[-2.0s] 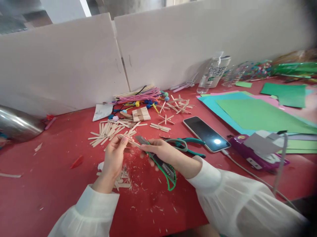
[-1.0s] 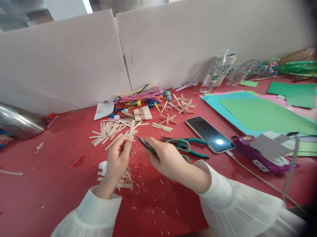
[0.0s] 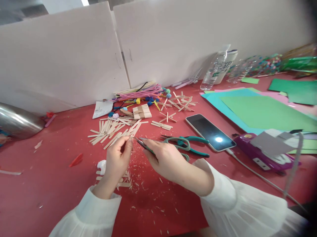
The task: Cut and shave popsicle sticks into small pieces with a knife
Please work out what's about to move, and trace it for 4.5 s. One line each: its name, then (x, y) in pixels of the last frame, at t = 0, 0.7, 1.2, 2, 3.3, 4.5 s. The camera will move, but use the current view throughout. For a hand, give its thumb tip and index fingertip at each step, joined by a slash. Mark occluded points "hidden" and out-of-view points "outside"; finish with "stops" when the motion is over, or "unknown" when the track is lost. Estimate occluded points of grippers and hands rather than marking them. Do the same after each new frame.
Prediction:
green utility knife: (149, 149) (148, 150) (153, 155) (162, 164) (159, 171) (165, 143)
wooden popsicle stick: (132, 137) (133, 138) (137, 141) (134, 139) (135, 140) (147, 142)
left hand: (132, 140)/(133, 147) (133, 141)/(133, 148) (135, 144)/(135, 151) (134, 141)/(134, 149) (133, 139)/(135, 148) (146, 146)/(145, 150)
right hand: (147, 150)/(144, 152) (149, 151)/(144, 151) (155, 155)/(148, 154) (147, 148)/(150, 155) (142, 149)/(143, 153) (152, 131)/(155, 132)

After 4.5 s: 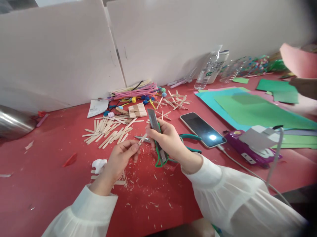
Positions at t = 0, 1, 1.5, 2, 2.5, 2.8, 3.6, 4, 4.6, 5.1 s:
green utility knife: (158, 141) (147, 145) (144, 146) (143, 146) (154, 170) (143, 146) (155, 170) (140, 146) stops
wooden popsicle stick: (142, 140) (124, 130) (126, 130) (128, 132) (126, 131) (126, 130) (128, 133) (127, 131) (125, 131) (129, 134)
left hand: (141, 144)/(140, 148) (128, 138)/(129, 141) (129, 138)/(132, 138) (131, 140)/(133, 140) (130, 139)/(131, 137) (130, 138)/(132, 136) (133, 141)/(132, 142) (130, 138)/(132, 139) (129, 138)/(130, 137) (132, 142)/(133, 140)
right hand: (146, 129)/(150, 130) (141, 145)/(138, 141) (141, 147)/(138, 145) (143, 150)/(136, 144) (137, 148)/(135, 148) (143, 150)/(136, 143) (140, 151)/(137, 153) (142, 152)/(134, 144) (144, 154)/(136, 150) (144, 155)/(136, 149)

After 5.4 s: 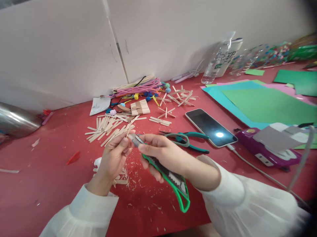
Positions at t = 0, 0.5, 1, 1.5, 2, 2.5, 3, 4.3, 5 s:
green utility knife: (161, 171) (153, 141) (149, 140) (148, 140) (149, 140) (159, 138) (156, 156) (143, 146) (150, 181)
wooden popsicle stick: (128, 132) (132, 131) (138, 131) (139, 132) (141, 133) (131, 128) (136, 138) (130, 131) (128, 130)
left hand: (131, 138)/(132, 133) (129, 139)/(133, 141) (139, 144)/(142, 138) (138, 144)/(142, 137) (139, 146)/(143, 140) (134, 137)/(130, 138) (135, 150)/(131, 160) (132, 140)/(134, 140) (130, 139)/(133, 140)
right hand: (139, 147)/(134, 148) (143, 140)/(144, 143) (141, 137)/(146, 144) (140, 139)/(146, 146) (142, 141)/(147, 146) (148, 131)/(153, 134) (135, 139)/(142, 143) (141, 148)/(141, 150) (133, 146)/(134, 152)

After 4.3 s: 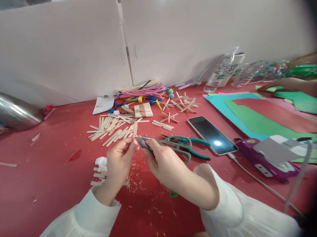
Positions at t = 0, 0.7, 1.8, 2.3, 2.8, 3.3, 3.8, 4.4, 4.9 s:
green utility knife: (148, 148) (154, 183) (152, 169) (158, 159) (157, 159) (161, 150) (149, 147) (150, 150) (147, 150)
wooden popsicle stick: (135, 132) (134, 131) (133, 133) (128, 131) (130, 140) (136, 141) (132, 139) (135, 142) (136, 144)
left hand: (137, 141)/(138, 141) (135, 140)/(137, 141) (135, 141)/(137, 140) (136, 137)/(135, 138) (128, 136)/(130, 138) (127, 134)/(135, 139) (126, 133)/(132, 134) (130, 138)/(136, 139) (132, 139)/(138, 144)
right hand: (146, 150)/(145, 151) (139, 146)/(139, 153) (142, 152)/(142, 155) (144, 138)/(149, 142) (139, 147)/(146, 143) (145, 138)/(152, 137) (147, 149)/(147, 151) (149, 151)/(149, 152) (152, 153)/(152, 155)

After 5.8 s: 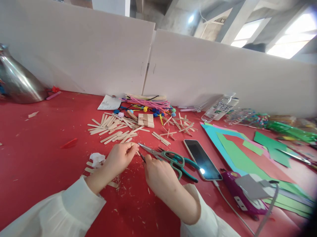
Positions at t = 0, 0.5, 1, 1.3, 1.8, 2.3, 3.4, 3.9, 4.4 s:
green utility knife: (143, 159) (143, 160) (144, 160) (144, 160) (154, 179) (158, 164) (150, 155) (148, 157) (150, 180)
wooden popsicle stick: (137, 151) (139, 152) (137, 151) (137, 152) (136, 147) (138, 146) (134, 135) (135, 143) (140, 158)
left hand: (137, 146)/(138, 152) (140, 148)/(140, 155) (137, 146)/(138, 152) (137, 146)/(138, 153) (137, 146)/(138, 151) (136, 138)/(139, 142) (137, 142)/(136, 151) (131, 147)/(133, 151) (131, 159)/(132, 162)
right hand: (149, 164)/(147, 166) (150, 169)/(146, 168) (148, 164)/(147, 167) (148, 164)/(146, 165) (145, 163)/(144, 169) (143, 153)/(145, 155) (146, 155)/(142, 142) (150, 162)/(140, 145) (153, 183)/(145, 166)

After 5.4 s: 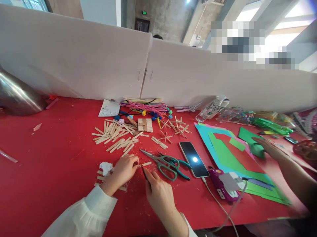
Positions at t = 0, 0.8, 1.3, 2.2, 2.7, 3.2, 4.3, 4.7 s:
green utility knife: (146, 178) (144, 169) (144, 171) (149, 176) (147, 175) hidden (163, 157) (160, 158)
wooden popsicle stick: (145, 165) (145, 164) (145, 164) (145, 165) (145, 164) (140, 165) (153, 150) (152, 153)
left hand: (136, 164)/(138, 167) (135, 164)/(137, 167) (135, 164)/(137, 167) (135, 164)/(137, 167) (135, 164)/(137, 167) (138, 164)/(137, 167) (154, 154)/(149, 153) (155, 157)/(151, 158)
right hand: (151, 183)/(144, 169) (149, 184)/(142, 178) (149, 180)/(144, 173) (152, 178)/(145, 171) (150, 179)/(144, 172) (146, 175)/(144, 173) (158, 142)/(158, 145) (153, 146)/(154, 148)

